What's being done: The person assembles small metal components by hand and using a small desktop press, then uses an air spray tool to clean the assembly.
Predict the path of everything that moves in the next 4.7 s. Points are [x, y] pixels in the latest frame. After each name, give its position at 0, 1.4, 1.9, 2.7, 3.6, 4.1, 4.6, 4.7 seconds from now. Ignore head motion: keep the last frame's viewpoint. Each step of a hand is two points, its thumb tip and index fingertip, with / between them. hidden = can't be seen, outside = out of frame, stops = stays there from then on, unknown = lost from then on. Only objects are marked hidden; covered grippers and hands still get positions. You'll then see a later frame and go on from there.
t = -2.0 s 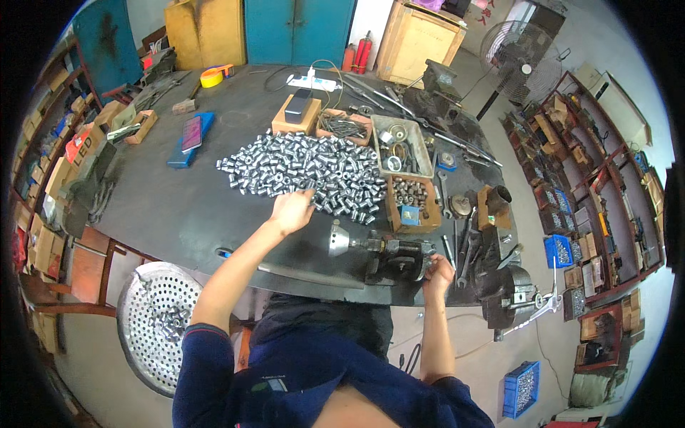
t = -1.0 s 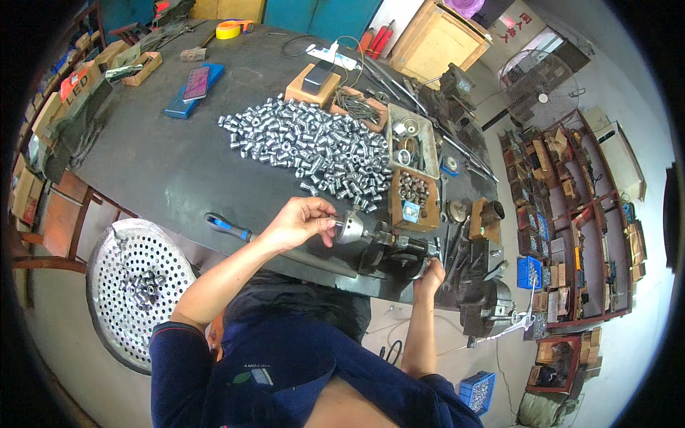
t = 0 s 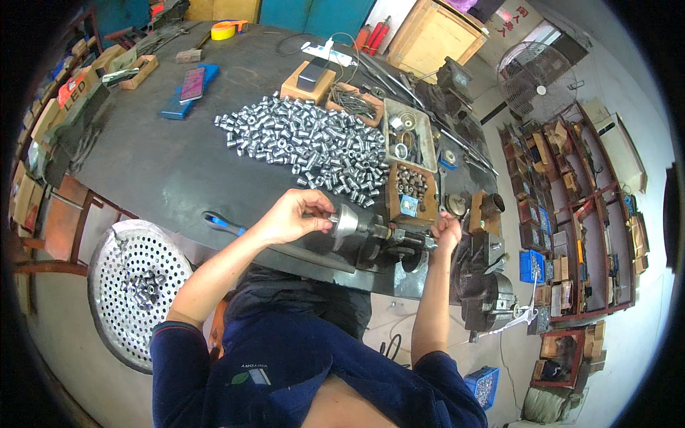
small silver metal fitting: [333, 218] [333, 220] [163, 259] hidden hidden hidden hidden hidden
black crank handle of desktop machine: [438, 232] [432, 246] [439, 278] [425, 264] [429, 265] [430, 276] [442, 270] [449, 256]
left hand: [329, 225]/[332, 214] [328, 218]/[328, 214] [166, 256]/[165, 253] [283, 196]/[287, 185] [330, 222]/[334, 213] [330, 223]/[336, 214] [332, 229]/[338, 217] [331, 229]/[338, 216]
right hand: [451, 215]/[443, 213] [435, 232]/[429, 234] [468, 264]/[454, 263] [432, 257]/[430, 254] [437, 257]/[431, 256] [445, 267]/[438, 266] [460, 262]/[453, 261] [468, 243]/[460, 241]

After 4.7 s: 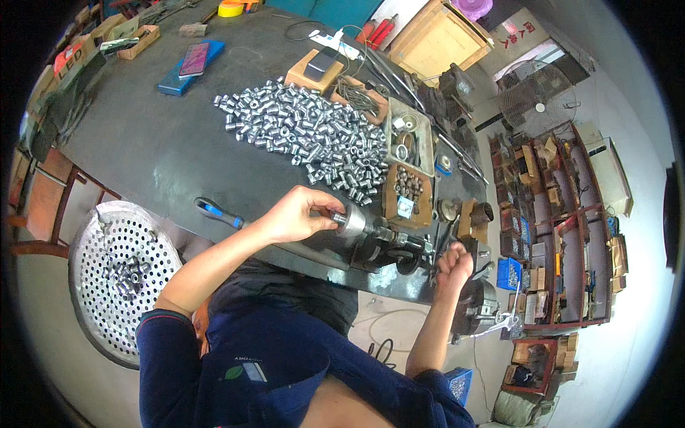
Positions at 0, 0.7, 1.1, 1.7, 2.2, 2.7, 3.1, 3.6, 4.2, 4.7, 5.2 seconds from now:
small silver metal fitting: [337, 217] [338, 219] [336, 217] [336, 216] [335, 216] [329, 219] [324, 211] [127, 265] hidden hidden hidden
small silver metal fitting: hidden hidden hidden hidden hidden hidden hidden hidden hidden [308, 170] [339, 213]
black crank handle of desktop machine: [441, 260] [416, 269] [420, 250] [441, 245] [440, 250] [415, 272] [433, 238] [413, 274] [416, 266] stops
left hand: [335, 226]/[343, 213] [335, 224]/[339, 211] [337, 217]/[335, 217] [343, 204]/[331, 212] [342, 206]/[325, 218] [332, 206]/[321, 233] [324, 195]/[312, 221] [122, 256]/[122, 270] [216, 203]/[214, 196] [304, 185]/[301, 178] [334, 215]/[339, 208]
right hand: [461, 249]/[453, 246] [426, 260]/[420, 258] [424, 237]/[418, 236] [459, 231]/[452, 227] [461, 242]/[457, 236] [428, 268]/[421, 266] [453, 223]/[446, 220] [432, 262]/[426, 261] [427, 258]/[422, 257] stops

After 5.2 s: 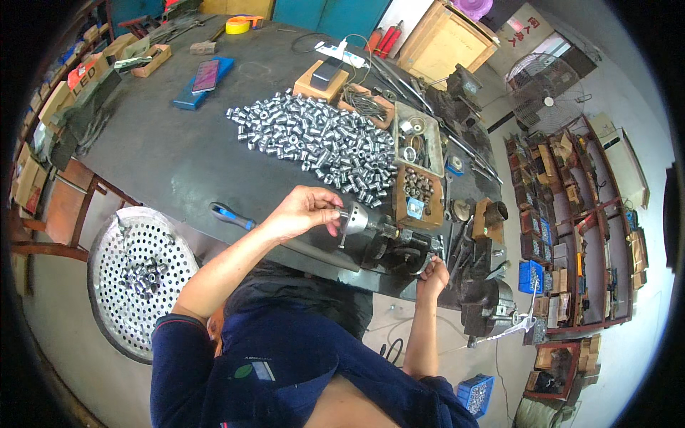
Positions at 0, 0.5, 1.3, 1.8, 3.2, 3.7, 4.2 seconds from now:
small silver metal fitting: hidden hidden hidden hidden hidden [303, 166] [311, 211]
black crank handle of desktop machine: [427, 267] [447, 271] [436, 251] [450, 261] [434, 255] stops
left hand: [337, 214]/[343, 208] [337, 225]/[345, 212] [338, 223]/[342, 214] [340, 208]/[330, 225] [312, 161]/[297, 162] [298, 182]/[298, 175] [311, 206]/[313, 201]
right hand: [438, 261]/[433, 258] [470, 260]/[459, 259] [436, 239]/[429, 237] [477, 253]/[466, 249] [438, 247]/[432, 244] [434, 253]/[431, 249] [435, 254]/[431, 251]

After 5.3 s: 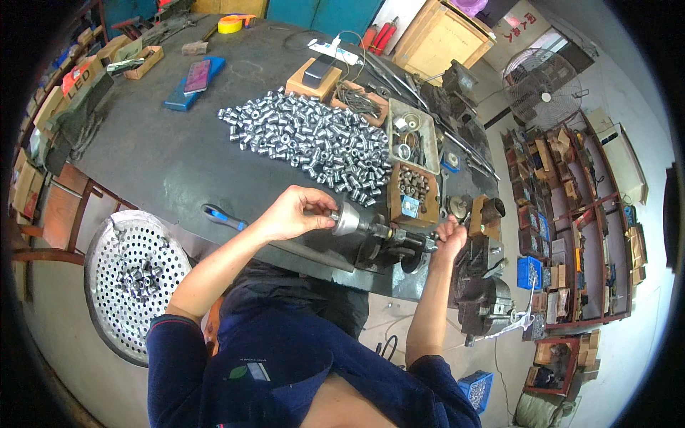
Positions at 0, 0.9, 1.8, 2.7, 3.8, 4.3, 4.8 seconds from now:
small silver metal fitting: [334, 216] [329, 217] [144, 272] hidden hidden hidden hidden
small silver metal fitting: hidden hidden hidden [314, 201] [332, 216] stops
black crank handle of desktop machine: [440, 236] [443, 268] [431, 282] [428, 259] [434, 236] [433, 237] [429, 277]
left hand: [329, 226]/[334, 210] [330, 211]/[324, 226] [146, 271]/[141, 265] [311, 202]/[313, 196] [331, 223]/[336, 211] [333, 218]/[334, 216] [329, 211]/[323, 223]
right hand: [458, 222]/[451, 218] [467, 258]/[455, 256] [451, 269]/[442, 268] [432, 251]/[426, 250] [448, 222]/[440, 219] [438, 222]/[431, 221] [451, 264]/[438, 264]

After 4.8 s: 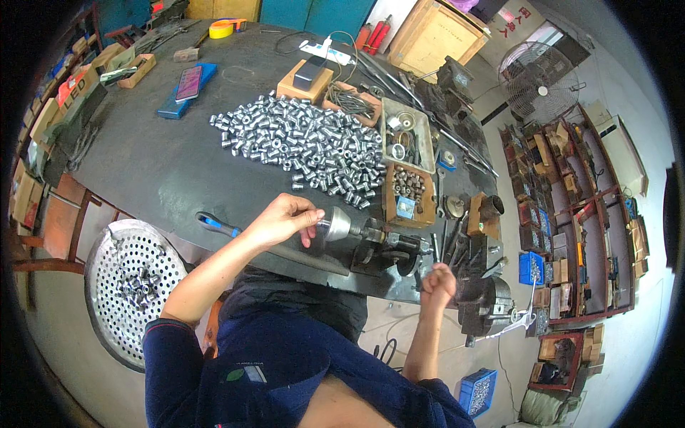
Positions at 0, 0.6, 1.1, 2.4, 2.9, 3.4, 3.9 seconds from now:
small silver metal fitting: [321, 221] [174, 261] hidden hidden hidden hidden hidden
black crank handle of desktop machine: [427, 279] [443, 254] [427, 258] [440, 273] [432, 243] [422, 274] [422, 272]
left hand: [322, 214]/[317, 227] [173, 259]/[173, 262] [267, 197]/[268, 192] [322, 228]/[330, 215] [327, 224]/[329, 217] [328, 221]/[326, 223] [328, 218]/[322, 220]
right hand: [449, 265]/[436, 266] [469, 245]/[458, 240] [428, 248]/[421, 245] [460, 260]/[449, 258] [438, 229]/[430, 225] [436, 264]/[427, 265] [432, 259]/[427, 260]

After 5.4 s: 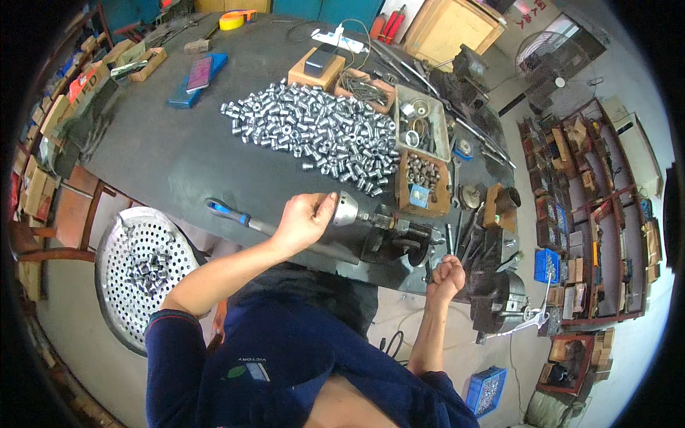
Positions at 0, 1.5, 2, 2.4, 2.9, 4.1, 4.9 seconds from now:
small silver metal fitting: [333, 205] [283, 248] [288, 252] [290, 249] [294, 265] [278, 247] [307, 217]
silver air spray gun with hose: [537, 317] [537, 317] [533, 314] [577, 328] [377, 316] [546, 324] [534, 322]
left hand: [335, 196]/[321, 213] [282, 251]/[282, 244] [287, 243]/[294, 243] [285, 257]/[294, 244] [295, 278]/[296, 260] [279, 249]/[278, 246] [301, 221]/[305, 209]
right hand: [455, 260]/[447, 259] [412, 336]/[406, 331] [517, 334]/[515, 330] [559, 327]/[558, 321] [378, 331]/[374, 327] [525, 327]/[522, 321] [512, 321]/[520, 315]

